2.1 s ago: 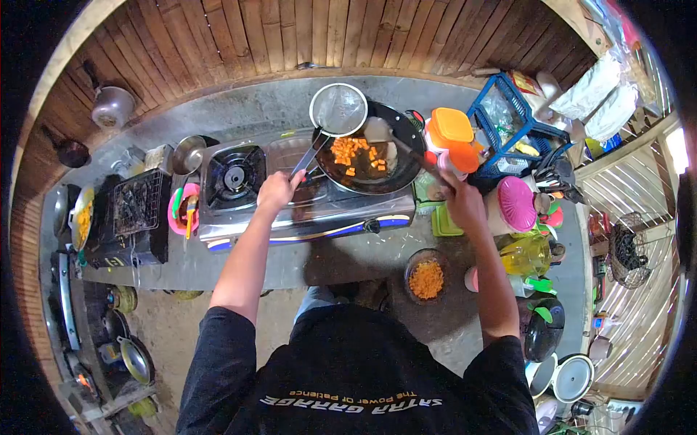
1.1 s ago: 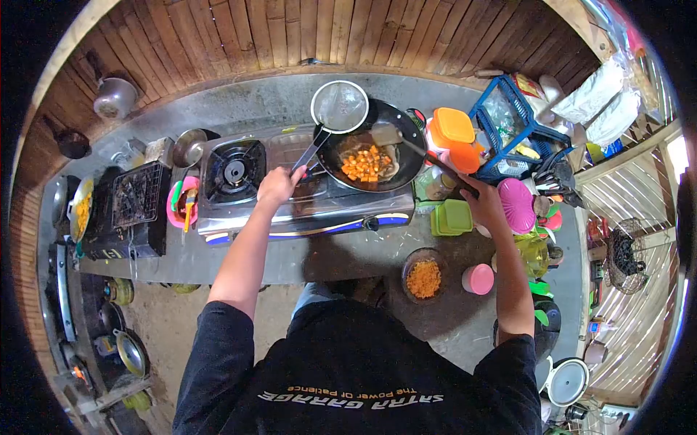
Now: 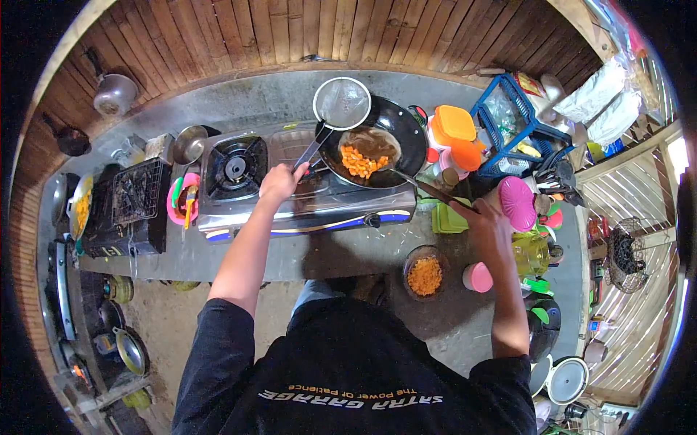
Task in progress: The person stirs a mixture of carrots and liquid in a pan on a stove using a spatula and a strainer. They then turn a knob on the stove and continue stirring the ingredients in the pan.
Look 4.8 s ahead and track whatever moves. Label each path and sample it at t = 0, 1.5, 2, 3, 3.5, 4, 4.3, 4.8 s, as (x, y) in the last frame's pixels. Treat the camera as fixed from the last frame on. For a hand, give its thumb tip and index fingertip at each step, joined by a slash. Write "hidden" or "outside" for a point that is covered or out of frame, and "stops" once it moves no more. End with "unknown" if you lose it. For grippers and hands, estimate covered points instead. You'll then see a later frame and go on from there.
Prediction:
metal spatula with wooden handle: (418, 184) (429, 148) (414, 168) (430, 147) (411, 161) (394, 155) (404, 169) (425, 155)
right hand: (473, 220)/(457, 202) (461, 184)/(460, 167) (458, 206)/(454, 186) (455, 186)/(457, 170) (450, 191)/(449, 177) (419, 179)/(419, 167) (448, 199)/(445, 181) (455, 189)/(456, 173)

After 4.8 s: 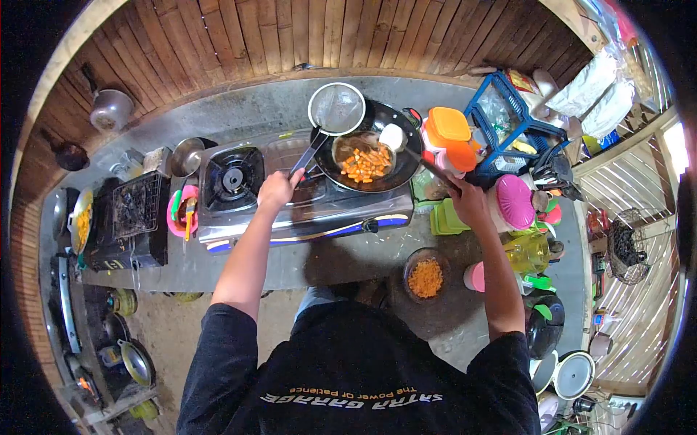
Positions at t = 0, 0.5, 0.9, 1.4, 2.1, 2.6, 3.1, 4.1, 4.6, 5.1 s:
metal spatula with wooden handle: (419, 159) (410, 159) (394, 161) (419, 175) (416, 152) (396, 163) (410, 147) (418, 182) (421, 141) (407, 162)
right hand: (451, 191)/(451, 175) (446, 193)/(444, 177) (426, 190)/(425, 174) (472, 208)/(462, 185) (456, 187)/(450, 170) (428, 194)/(428, 182) (439, 174)/(439, 159) (466, 209)/(455, 190) (455, 176)/(454, 156) (446, 190)/(445, 173)

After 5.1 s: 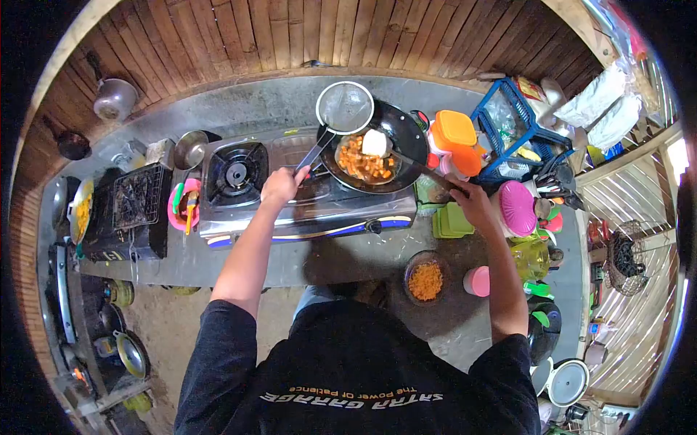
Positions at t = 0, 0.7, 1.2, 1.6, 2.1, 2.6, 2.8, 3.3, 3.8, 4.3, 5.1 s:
metal spatula with wooden handle: (414, 164) (399, 170) (425, 185) (429, 150) (406, 165) (401, 149) (389, 162) (424, 160) (400, 181) (397, 191) (387, 167)
right hand: (452, 194)/(451, 178) (442, 197)/(437, 184) (472, 218)/(461, 201) (461, 186)/(459, 169) (440, 196)/(439, 185) (430, 180)/(433, 167) (422, 190)/(424, 176) (446, 197)/(450, 185) (428, 225)/(436, 209) (422, 224)/(427, 212) (408, 195)/(410, 188)

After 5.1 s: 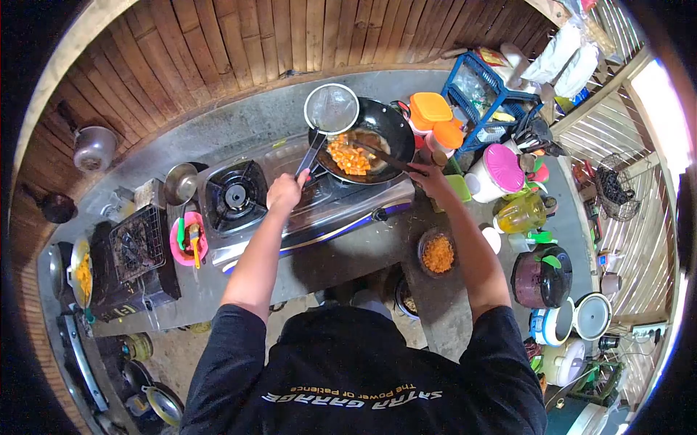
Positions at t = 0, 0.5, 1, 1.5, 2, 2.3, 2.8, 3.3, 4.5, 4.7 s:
metal spatula with wooden handle: (383, 156) (418, 172) (406, 165) (399, 147) (408, 141) (383, 150) (415, 173) (408, 162) (381, 152) (388, 167)
right hand: (409, 177)/(408, 170) (471, 210)/(459, 191) (437, 194)/(428, 178) (422, 171)/(423, 161) (436, 168)/(437, 157) (413, 170)/(409, 163) (471, 205)/(458, 187) (442, 189)/(432, 169) (414, 176)/(411, 170) (431, 190)/(426, 176)

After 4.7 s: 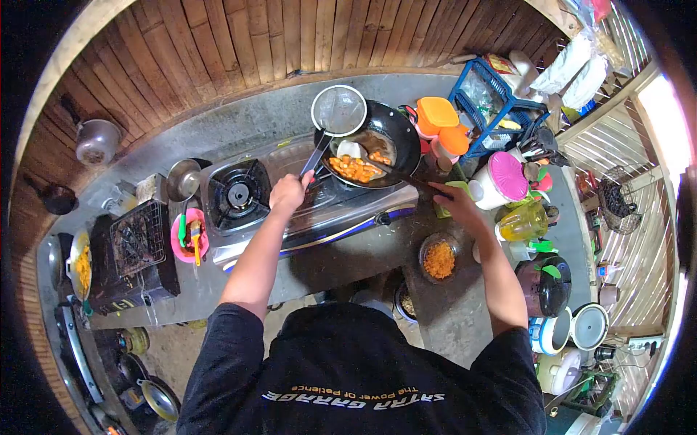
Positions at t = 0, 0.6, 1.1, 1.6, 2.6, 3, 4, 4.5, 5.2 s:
metal spatula with wooden handle: (394, 172) (417, 183) (423, 151) (416, 151) (425, 154) (403, 176) (425, 184) (413, 169) (410, 159)
right hand: (436, 197)/(431, 183) (461, 216)/(444, 196) (446, 181)/(447, 169) (445, 181)/(445, 171) (455, 190)/(455, 177) (441, 204)/(439, 189) (477, 219)/(466, 197) (444, 198)/(440, 181) (440, 188)/(443, 177)

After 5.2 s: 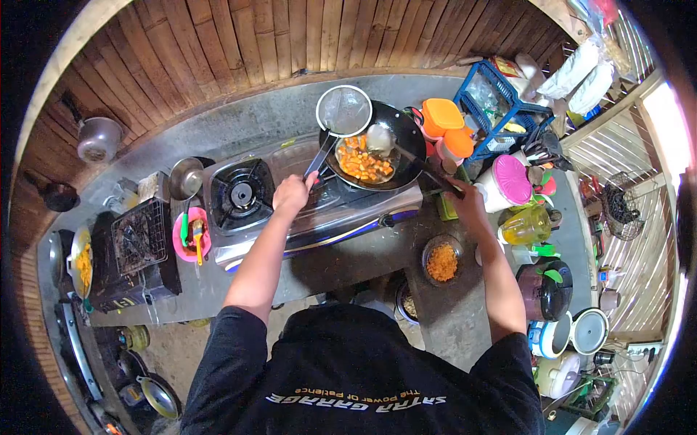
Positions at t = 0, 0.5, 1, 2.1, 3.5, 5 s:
metal spatula with wooden handle: (416, 162) (393, 162) (425, 156) (421, 193) (427, 155) (418, 171)
right hand: (446, 192)/(449, 181) (420, 190)/(419, 181) (460, 194)/(461, 175) (470, 223)/(454, 207) (465, 186)/(463, 167) (457, 197)/(453, 179)

